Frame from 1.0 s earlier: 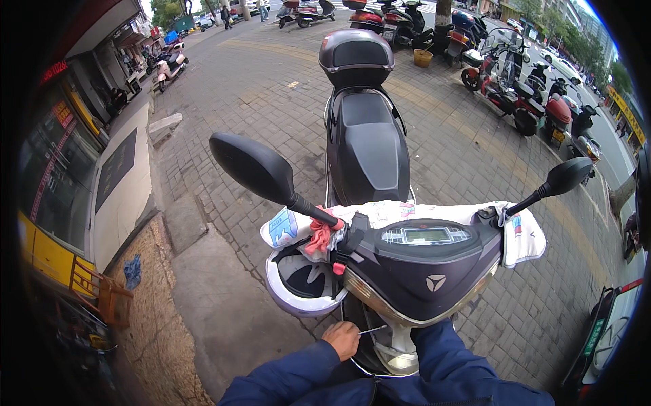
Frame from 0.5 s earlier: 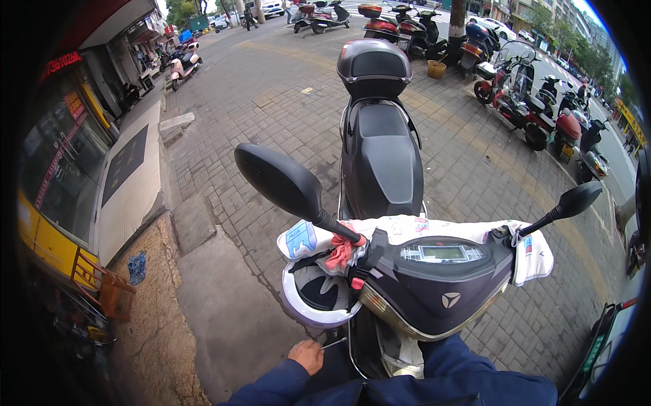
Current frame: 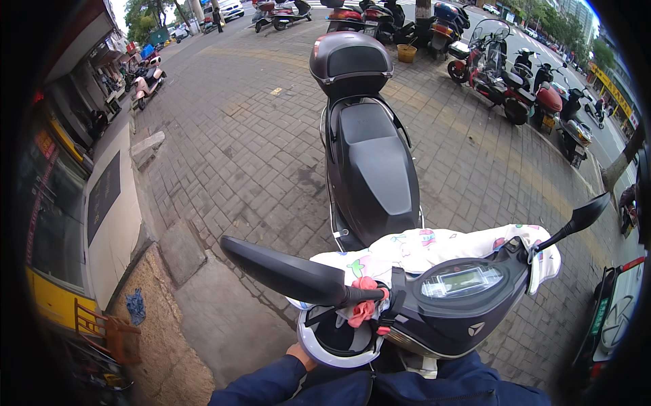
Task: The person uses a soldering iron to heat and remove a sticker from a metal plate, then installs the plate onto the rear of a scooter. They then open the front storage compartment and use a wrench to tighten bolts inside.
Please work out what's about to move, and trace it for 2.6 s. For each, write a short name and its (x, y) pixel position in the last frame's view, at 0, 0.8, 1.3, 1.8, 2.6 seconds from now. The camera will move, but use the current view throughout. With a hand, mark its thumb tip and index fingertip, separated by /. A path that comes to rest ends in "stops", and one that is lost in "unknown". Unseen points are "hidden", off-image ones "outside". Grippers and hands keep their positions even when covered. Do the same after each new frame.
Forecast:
small silver wrench: hidden hidden (421, 375) outside outside
left hand: (319, 355)/(320, 349) (338, 365)/(337, 359) (415, 378)/(411, 377) (442, 348)/(440, 343) (429, 319)/(430, 312)
right hand: (432, 334)/(438, 326) (429, 326)/(436, 318) (436, 363)/(427, 363) (453, 392)/(450, 392) outside

